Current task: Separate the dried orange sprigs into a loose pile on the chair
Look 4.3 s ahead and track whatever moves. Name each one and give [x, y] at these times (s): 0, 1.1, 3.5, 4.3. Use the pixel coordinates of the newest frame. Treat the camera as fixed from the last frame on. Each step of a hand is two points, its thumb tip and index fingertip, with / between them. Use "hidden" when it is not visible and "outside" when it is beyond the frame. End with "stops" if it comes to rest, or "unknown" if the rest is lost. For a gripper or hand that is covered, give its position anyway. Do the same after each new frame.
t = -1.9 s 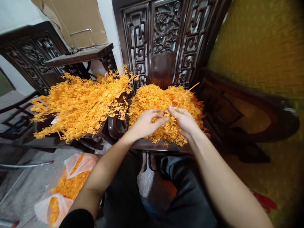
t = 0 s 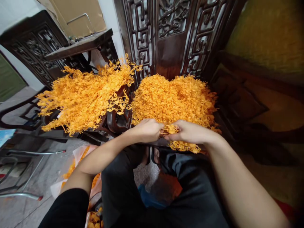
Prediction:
dried orange sprig: [177, 137] [161, 135] [167, 129] [169, 134]
left hand: [161, 131]/[159, 132] [154, 130]/[145, 136] [159, 123]/[147, 130] [159, 128]/[150, 134]
right hand: [165, 140]/[169, 139] [150, 125]/[149, 124] [206, 85]/[200, 96] [155, 124]/[158, 96]

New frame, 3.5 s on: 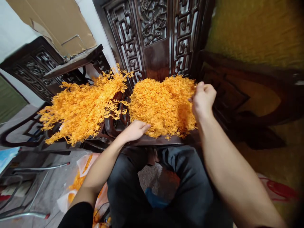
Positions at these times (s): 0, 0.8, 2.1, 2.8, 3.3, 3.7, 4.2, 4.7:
dried orange sprig: [161, 129] [162, 133] [154, 106] [155, 104] [162, 113] [163, 124] [167, 127] [163, 126]
left hand: [152, 124]/[143, 132] [153, 129]/[146, 136] [139, 107]/[139, 118] [162, 110]/[146, 109] [155, 121]/[146, 119] [153, 130]/[147, 127] [153, 132]/[149, 131] [149, 130]/[146, 128]
right hand: [189, 86]/[186, 95] [148, 125]/[148, 100] [165, 96]/[162, 101] [158, 108]/[156, 111] [180, 91]/[179, 96] [164, 98]/[170, 103] [164, 99]/[160, 105] [175, 97]/[173, 98]

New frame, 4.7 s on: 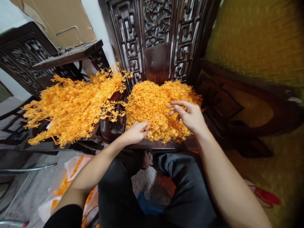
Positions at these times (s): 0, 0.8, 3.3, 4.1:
dried orange sprig: [162, 130] [161, 131] hidden [148, 127]
right hand: [177, 102]/[174, 102] [185, 92]/[188, 98] [195, 93]/[193, 98] [153, 115]/[158, 120]

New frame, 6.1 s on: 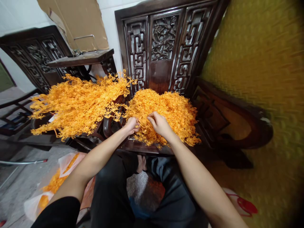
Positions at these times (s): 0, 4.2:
right hand: [149, 117]/[149, 116] [160, 121]/[165, 126]

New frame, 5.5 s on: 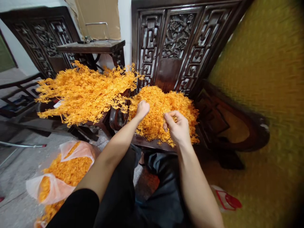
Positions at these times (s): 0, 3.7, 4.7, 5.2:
dried orange sprig: [152, 116] [159, 110] [155, 117] [170, 147]
handful of small orange sprig pieces: hidden hidden [195, 142] [197, 154]
left hand: [146, 105]/[149, 105] [159, 105]/[156, 107] [160, 105]/[154, 106] [210, 157]/[186, 135]
right hand: [165, 113]/[166, 118] [163, 113]/[160, 109] [186, 127]/[184, 133] [196, 146]/[191, 154]

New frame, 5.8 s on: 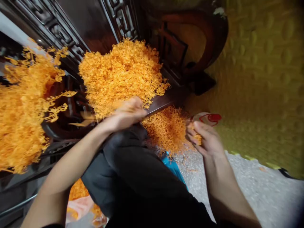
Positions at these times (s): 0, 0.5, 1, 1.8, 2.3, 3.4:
handful of small orange sprig pieces: [195, 135] [192, 132] [184, 127] [178, 136] [172, 142] [181, 133]
left hand: [141, 109]/[136, 108] [160, 129]/[164, 124] [178, 130]/[180, 132] [166, 120]/[169, 121] [170, 132]/[174, 136] [156, 128]/[161, 126]
right hand: [195, 121]/[191, 128] [194, 119]/[183, 121] [194, 116]/[182, 120] [184, 127]/[176, 137] [174, 134]/[168, 142] [193, 118]/[172, 122]

